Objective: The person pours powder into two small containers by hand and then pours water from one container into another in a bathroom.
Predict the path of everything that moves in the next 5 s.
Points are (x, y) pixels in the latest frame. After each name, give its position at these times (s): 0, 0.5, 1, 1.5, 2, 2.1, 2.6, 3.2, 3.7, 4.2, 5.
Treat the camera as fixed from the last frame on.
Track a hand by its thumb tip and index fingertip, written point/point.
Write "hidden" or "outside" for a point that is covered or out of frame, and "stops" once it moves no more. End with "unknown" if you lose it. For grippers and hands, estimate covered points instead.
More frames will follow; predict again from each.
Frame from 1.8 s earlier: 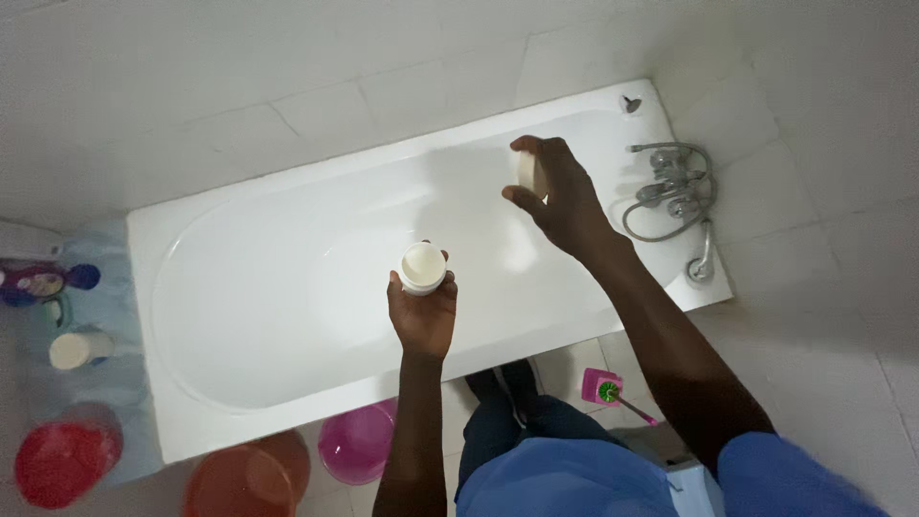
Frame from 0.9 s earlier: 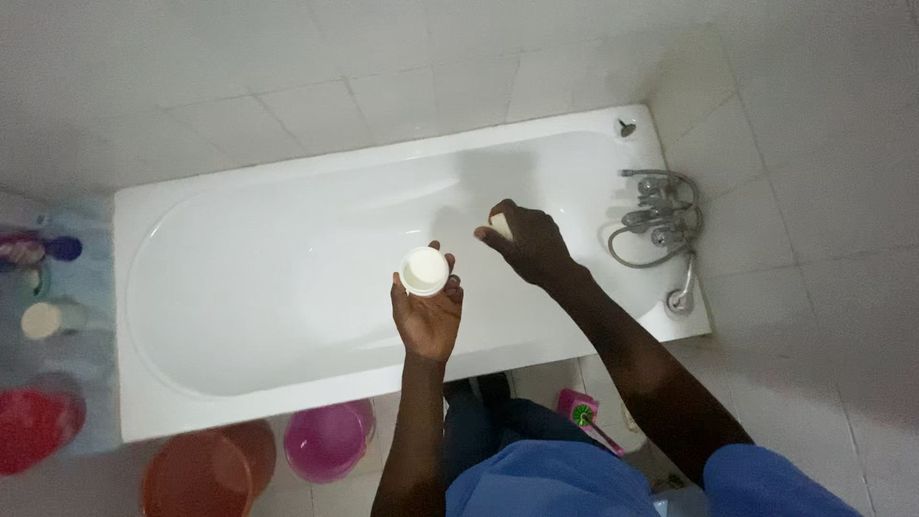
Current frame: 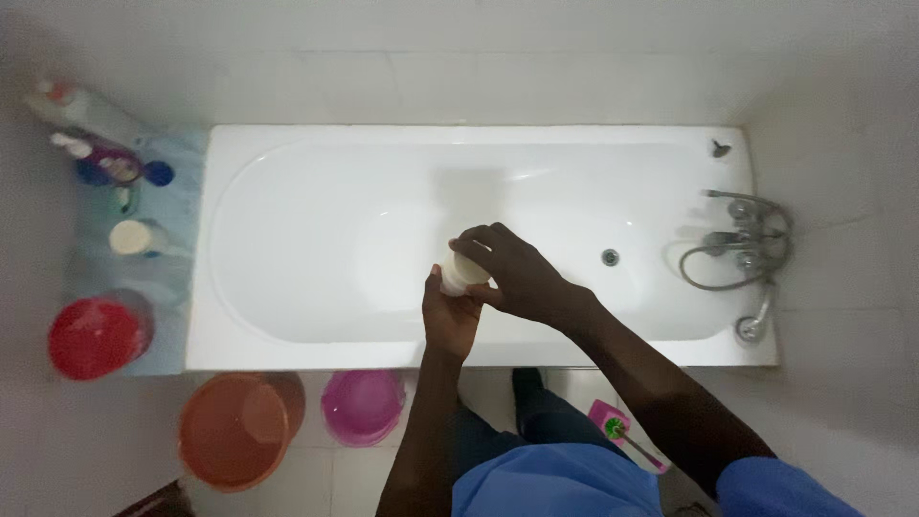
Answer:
white plastic jar: (455, 281) (329, 324) (281, 355) (268, 393) outside outside outside outside outside outside outside
white jar lid: (470, 267) (325, 317) (277, 325) (285, 361) outside outside outside outside outside outside outside
left hand: (431, 269)/(460, 258) (296, 317)/(333, 300) (235, 369)/(279, 341) (226, 427)/(252, 379) outside outside outside outside outside outside outside
right hand: (468, 295)/(451, 245) (329, 345)/(298, 300) (271, 357)/(260, 302) (292, 402)/(270, 340) outside outside outside outside outside outside outside

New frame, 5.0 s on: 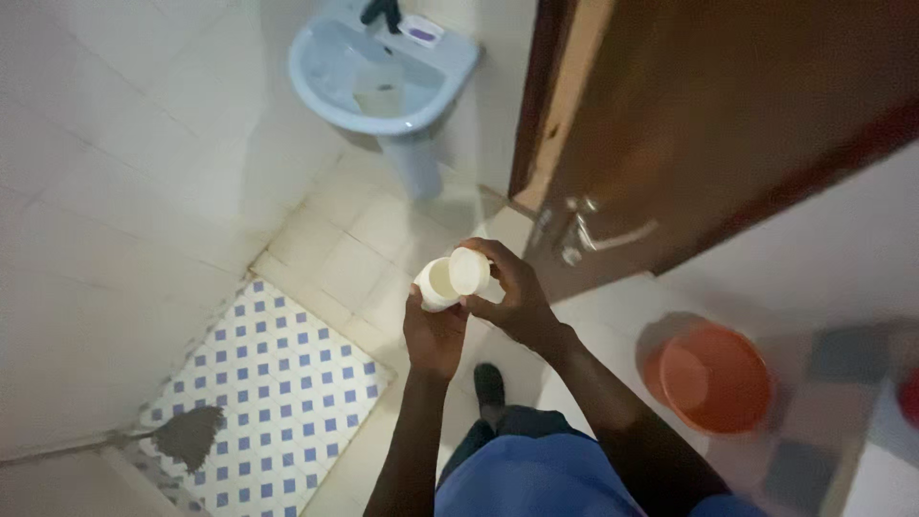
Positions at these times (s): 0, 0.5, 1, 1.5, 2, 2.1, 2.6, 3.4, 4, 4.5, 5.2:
white plastic jar: (437, 286) (369, 190) (313, 88) (309, 46) (319, 30) (323, 28) (320, 13) (311, 3) (313, 3) (317, 8) (322, 15)
white jar lid: (468, 270) (388, 163) (321, 54) (338, 2) (356, 11) (362, 17) (354, 3) (353, 4) outside (358, 17) (359, 14)
left hand: (408, 287)/(436, 269) (344, 194)/(372, 183) (285, 83)/(317, 79) (286, 40)/(311, 38) (297, 27)/(320, 26) (301, 26)/(323, 24) (299, 9)/(319, 8) outside outside (296, 1)/(319, 3) (302, 5)/(323, 12)
right hand: (463, 301)/(463, 248) (377, 187)/(390, 141) (307, 74)/(325, 38) (329, 15)/outside (346, 24)/outside (352, 29)/(364, 9) (342, 13)/outside (340, 12)/outside (340, 6)/outside (348, 31)/(366, 9) (345, 23)/(370, 9)

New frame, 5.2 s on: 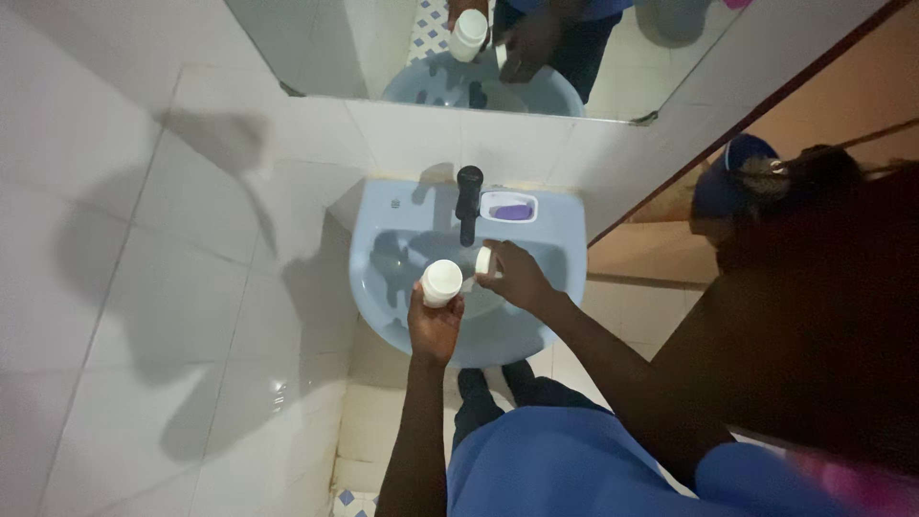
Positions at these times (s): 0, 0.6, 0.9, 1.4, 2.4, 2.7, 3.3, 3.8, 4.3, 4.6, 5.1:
white plastic jar: (441, 284) (447, 287) (447, 282) (454, 284) (741, 467) outside outside outside outside outside outside
white jar lid: (484, 260) (458, 274) (454, 270) (460, 276) (752, 469) outside outside outside outside outside outside
clear square plastic container: (477, 289) (477, 289) (477, 289) (483, 286) (728, 463) outside outside outside outside outside outside
left hand: (413, 286)/(436, 276) (427, 280)/(448, 272) (426, 278)/(446, 269) (429, 278)/(450, 273) (709, 425)/(721, 440) outside outside outside outside outside outside
right hand: (478, 282)/(488, 244) (463, 300)/(456, 254) (458, 284)/(457, 252) (504, 285)/(509, 284) outside/(777, 508) outside outside outside outside outside outside

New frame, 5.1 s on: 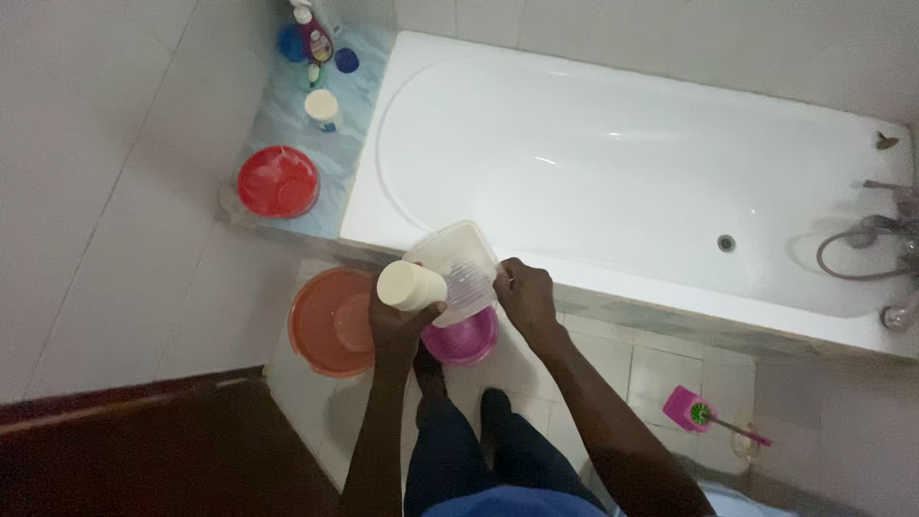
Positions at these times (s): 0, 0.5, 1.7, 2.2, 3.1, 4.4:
white plastic jar: (416, 287) (351, 194) (351, 193) (349, 180) (341, 161) (341, 161)
white jar lid: (399, 283) (339, 189) (348, 185) (346, 173) (338, 155) (338, 155)
clear square plastic container: (458, 271) (407, 207) (401, 196) (396, 194) (366, 209) (362, 201)
red plastic bowl: (277, 182) (277, 182) (277, 182) (277, 182) (277, 182) (294, 206)
left hand: (448, 304)/(420, 269) (379, 207)/(342, 185) (368, 205)/(342, 185) (364, 193)/(338, 171) (345, 231)/(352, 239) (289, 245)/(298, 253)
right hand: (500, 274)/(502, 268) (438, 212)/(442, 208) (427, 202)/(432, 205) (420, 203)/(426, 205) (392, 206)/(397, 208) (308, 202)/(312, 196)

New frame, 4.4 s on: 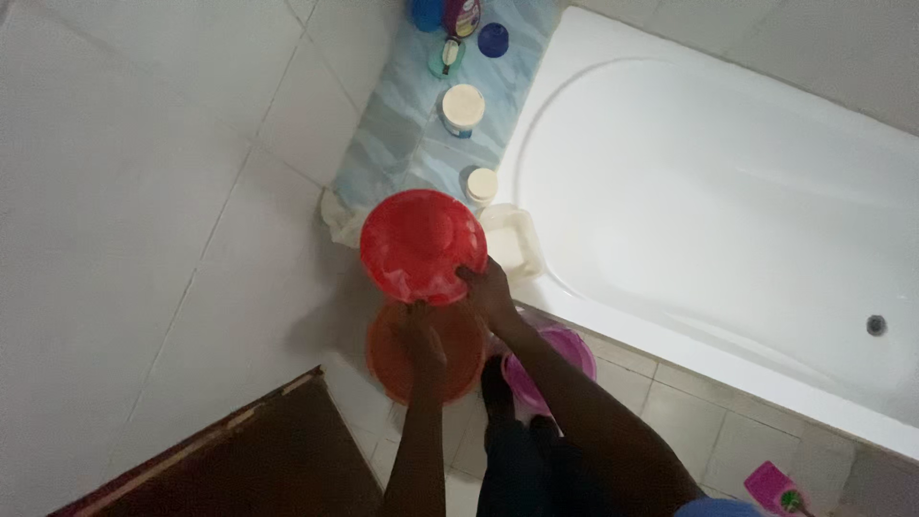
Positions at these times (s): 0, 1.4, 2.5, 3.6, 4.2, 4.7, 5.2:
red plastic bowl: (422, 247) (507, 365) (562, 369) (544, 367) (565, 387) (579, 353) (558, 273)
left hand: (418, 304)/(423, 311) (476, 416)/(477, 411) (525, 367)/(524, 368) (518, 355)/(518, 364) (529, 374)/(531, 381) (527, 363)/(537, 361) (493, 289)/(499, 285)
right hand: (459, 265)/(457, 249) (538, 394)/(539, 384) (574, 396)/(593, 383) (552, 395)/(559, 383) (583, 425)/(581, 412) (605, 403)/(607, 380) (591, 313)/(598, 295)

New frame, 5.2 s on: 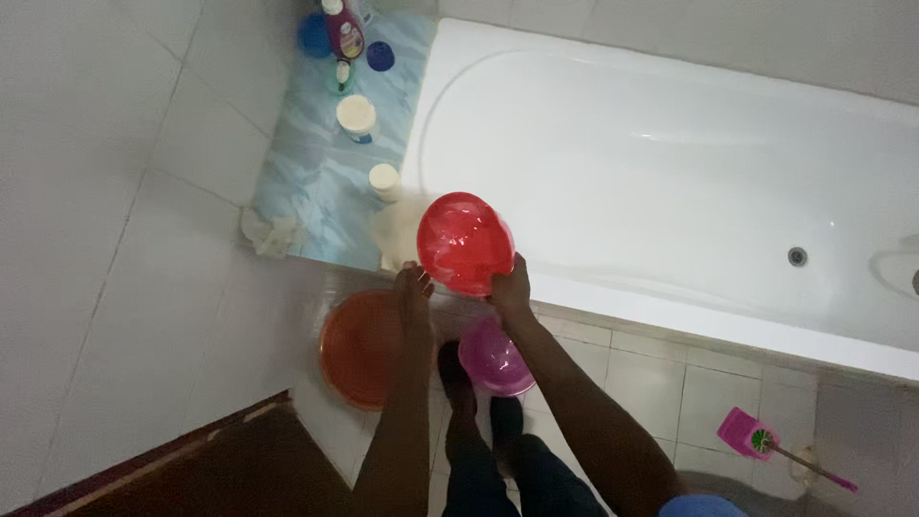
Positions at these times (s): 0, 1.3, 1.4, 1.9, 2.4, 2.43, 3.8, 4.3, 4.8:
clear square plastic container: (399, 233) (386, 217) (387, 217) (385, 215) (390, 218) (391, 218) (400, 223) stops
red plastic bowl: (465, 244) (453, 226) (455, 226) (452, 219) (456, 215) (457, 215) (441, 191) (428, 181) (456, 201)
left hand: (407, 268)/(417, 266) (371, 255)/(381, 241) (369, 254)/(379, 242) (361, 251)/(374, 239) (369, 247)/(380, 239) (369, 248)/(380, 239) (387, 251)/(389, 244) (394, 250)/(393, 243) (397, 254)/(394, 249)
right hand: (493, 271)/(501, 256) (477, 253)/(495, 229) (478, 254)/(498, 230) (477, 248)/(498, 219) (480, 246)/(501, 222) (480, 246)/(501, 220) (476, 229)/(488, 182) (466, 221)/(470, 170) (485, 235)/(501, 200)

